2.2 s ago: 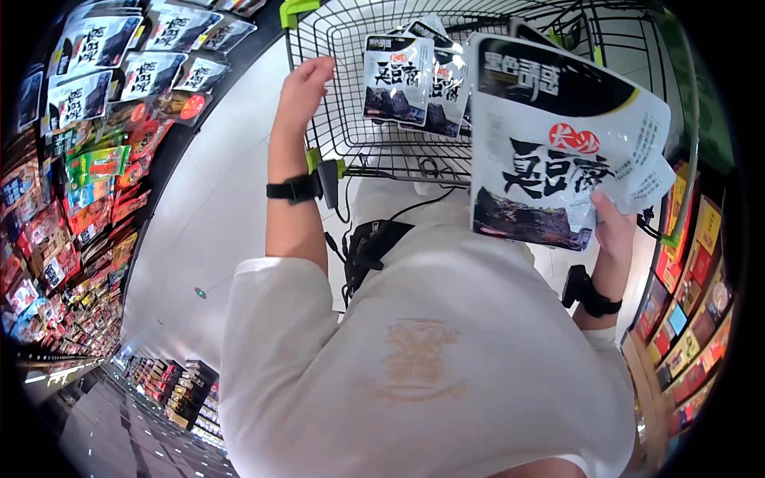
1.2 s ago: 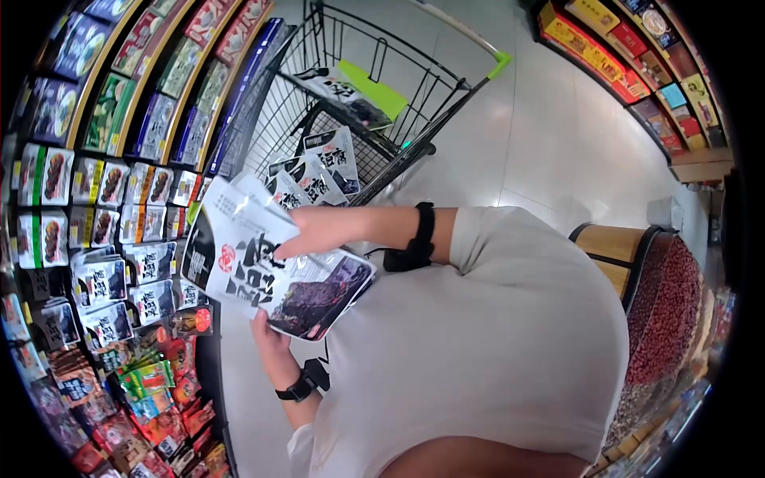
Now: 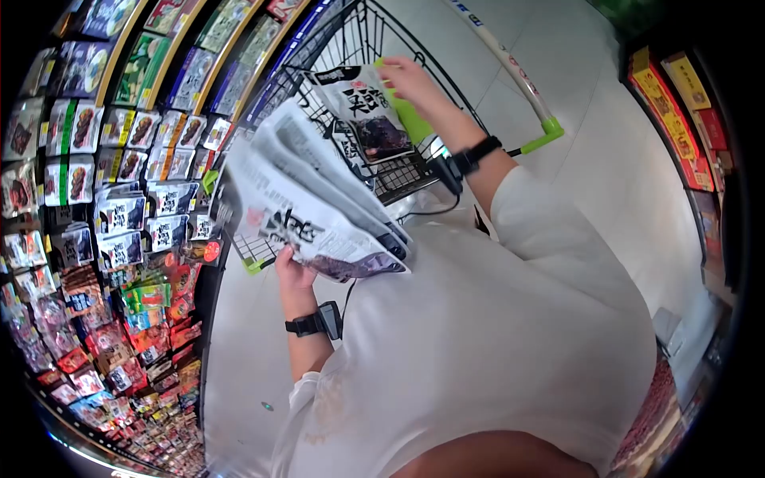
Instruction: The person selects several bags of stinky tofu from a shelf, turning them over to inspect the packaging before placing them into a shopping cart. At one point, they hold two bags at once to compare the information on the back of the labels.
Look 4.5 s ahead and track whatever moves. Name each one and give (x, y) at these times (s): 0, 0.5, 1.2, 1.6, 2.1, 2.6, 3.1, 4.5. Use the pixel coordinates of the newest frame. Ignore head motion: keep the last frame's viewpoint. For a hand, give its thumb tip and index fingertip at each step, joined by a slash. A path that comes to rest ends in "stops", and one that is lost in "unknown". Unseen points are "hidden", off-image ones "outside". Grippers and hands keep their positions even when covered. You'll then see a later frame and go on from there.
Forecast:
stack of white stinky tofu bags: (305, 209) (273, 223) (263, 227) (259, 233) (228, 265) (208, 357) (194, 355) hidden
white stinky tofu bag: (365, 110) (356, 103) (336, 101) (352, 104) (345, 85) (192, 375) (171, 356) (84, 303)
left hand: (287, 246)/(299, 222) (256, 249)/(266, 233) (260, 260)/(267, 237) (256, 263)/(263, 242) (229, 286)/(235, 268) (204, 360)/(203, 350) (192, 356)/(193, 347) unknown
right hand: (378, 66)/(384, 62) (369, 94)/(383, 106) (366, 107)/(358, 124) (382, 104)/(374, 107) (407, 140)/(413, 125) (196, 364)/(188, 342) (169, 338)/(167, 334) (79, 288)/(75, 283)

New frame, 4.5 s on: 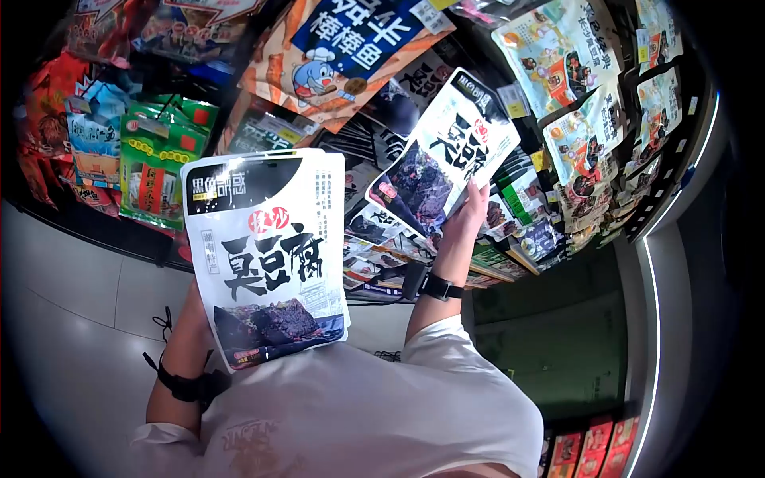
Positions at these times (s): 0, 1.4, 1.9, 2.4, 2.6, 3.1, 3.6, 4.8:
stack of white stinky tofu bags: hidden hidden hidden (290, 243) (312, 243) (310, 247) (297, 249) (289, 242)
white stinky tofu bag: (445, 155) (445, 147) (437, 139) (381, 102) stops
white stinky tofu bag: hidden hidden hidden hidden hidden (427, 175) (440, 130) (440, 147)
right hand: (471, 176)/(475, 162) (471, 160)/(472, 147) (461, 149)/(464, 137) (373, 234)/(372, 219) (365, 244)/(360, 220) (471, 185)/(471, 169) (484, 148)/(485, 136) (475, 155)/(481, 143)

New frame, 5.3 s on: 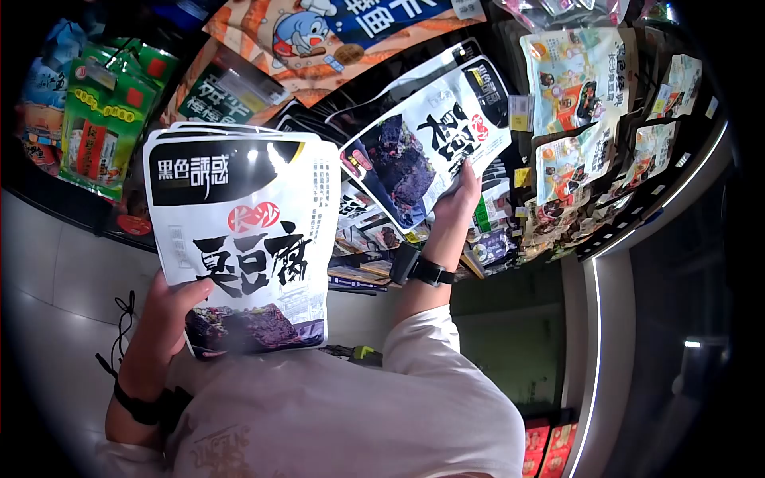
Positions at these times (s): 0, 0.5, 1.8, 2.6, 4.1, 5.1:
stack of white stinky tofu bags: (245, 245) (236, 243) (243, 253) (278, 203) (389, 241) (369, 217)
white stinky tofu bag: (428, 143) (426, 141) (406, 78) stops
white stinky tofu bag: hidden hidden (439, 129) (420, 118) (425, 89) (423, 75)
left hand: (205, 286)/(207, 251) (199, 288)/(199, 251) (209, 291)/(211, 244) (266, 234)/(271, 211) (388, 255)/(384, 239) (379, 226)/(360, 200)
right hand: (468, 158)/(472, 146) (456, 153)/(458, 141) (475, 148)/(473, 139) (472, 160)/(474, 149) (456, 155)/(452, 152) (458, 141)/(455, 135)

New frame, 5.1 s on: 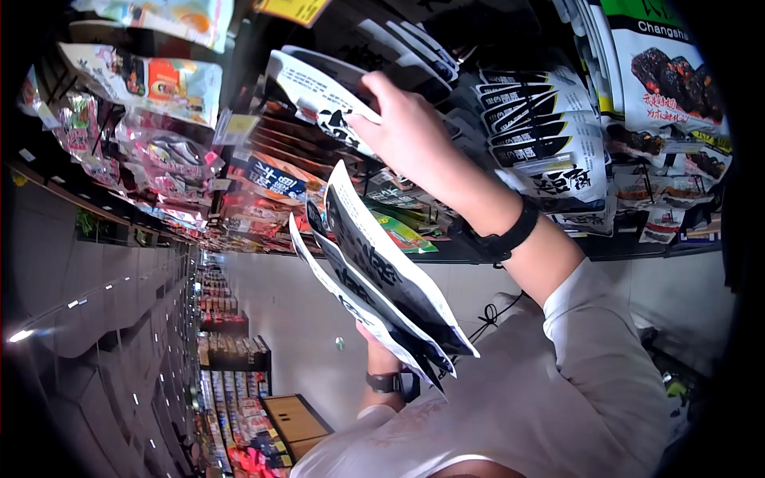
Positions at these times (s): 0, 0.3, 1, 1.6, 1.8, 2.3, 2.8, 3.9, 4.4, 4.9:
stack of white stinky tofu bags: (371, 287) (386, 272) (417, 301) (393, 318) (392, 326) (386, 326) (370, 330) (386, 293) (388, 309) (384, 318)
white stinky tofu bag: (329, 105) (366, 102) stops
left hand: (363, 297)/(376, 270) (375, 301)/(389, 267) (392, 318)/(388, 275) (343, 287)/(348, 275) (340, 297)/(349, 296) (355, 285)/(357, 277) (329, 282)/(335, 271) (331, 269)/(331, 264) (336, 279)/(331, 275) (334, 294)/(334, 293)
right hand: (359, 114)/(369, 91) (388, 235)/(392, 199) (427, 244)/(433, 228) (390, 260)/(389, 239) (389, 265)/(388, 240) (382, 265)/(354, 252) (343, 271)/(320, 256) (400, 216)/(406, 195) (398, 244)/(397, 230) (394, 251)/(395, 236)

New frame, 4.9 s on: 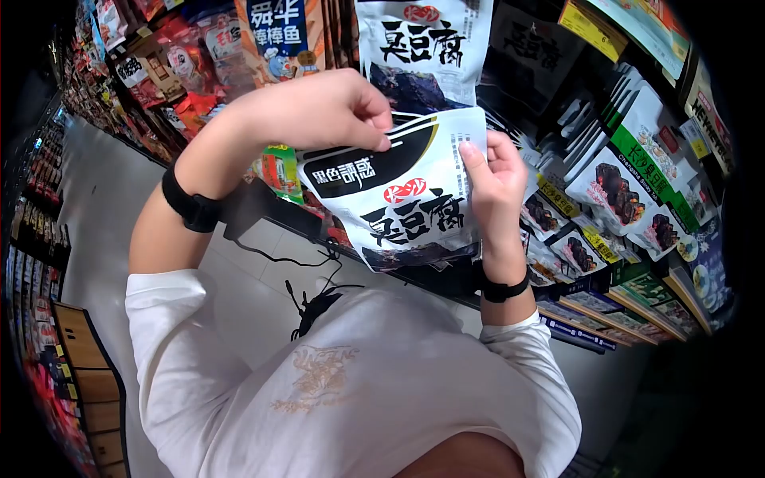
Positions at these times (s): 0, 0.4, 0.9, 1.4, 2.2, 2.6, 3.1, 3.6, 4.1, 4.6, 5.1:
stack of white stinky tofu bags: (404, 197) (410, 199) (420, 203) (418, 206) (375, 209) (310, 254) (284, 297) (289, 326) (263, 294) (218, 352) (218, 340)
white stinky tofu bag: hidden hidden hidden hidden hidden hidden (351, 309) (361, 318) (301, 292) hidden hidden
left hand: (382, 141)/(372, 142) (386, 140)/(368, 146) (393, 170)/(386, 164) (401, 150)/(394, 165) (341, 182)/(337, 186) (283, 257)/(284, 259) (273, 314)/(273, 312) (277, 338)/(276, 335) (256, 318)/(257, 318) (201, 331)/(203, 331) (195, 329)/(192, 323)
right hand: (465, 143)/(464, 135) (474, 148)/(472, 138) (480, 157)/(481, 146) (480, 157)/(483, 145) (399, 182)/(396, 184) (348, 238)/(344, 235) (366, 328)/(368, 331) (369, 333)/(367, 336) (299, 319)/(306, 323) (205, 317)/(210, 326) (204, 293)/(206, 304)

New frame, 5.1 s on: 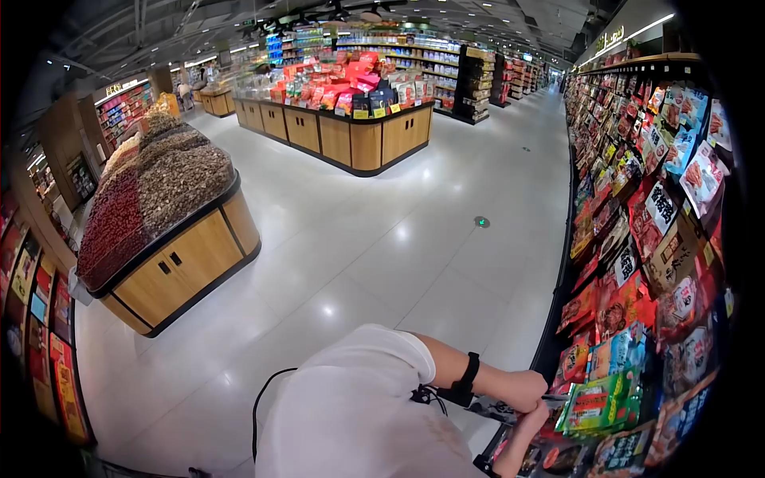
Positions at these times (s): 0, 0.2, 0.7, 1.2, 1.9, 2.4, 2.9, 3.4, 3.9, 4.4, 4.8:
stack of white stinky tofu bags: (502, 410) (514, 415) (550, 413) (599, 410) (632, 412) (647, 421) (649, 422) (647, 429) outside hidden hidden
left hand: (526, 400)/(528, 394) (537, 408)/(535, 402) (578, 390)/(579, 387) (627, 373)/(629, 370) (666, 339)/(672, 335) (690, 343)/(693, 344) (692, 342)/(697, 340) (679, 364)/(682, 363) unknown
right hand: (541, 396)/(532, 397) (550, 399)/(540, 399) (589, 420)/(592, 418) (634, 410)/(638, 400) (671, 419)/(671, 410) unknown

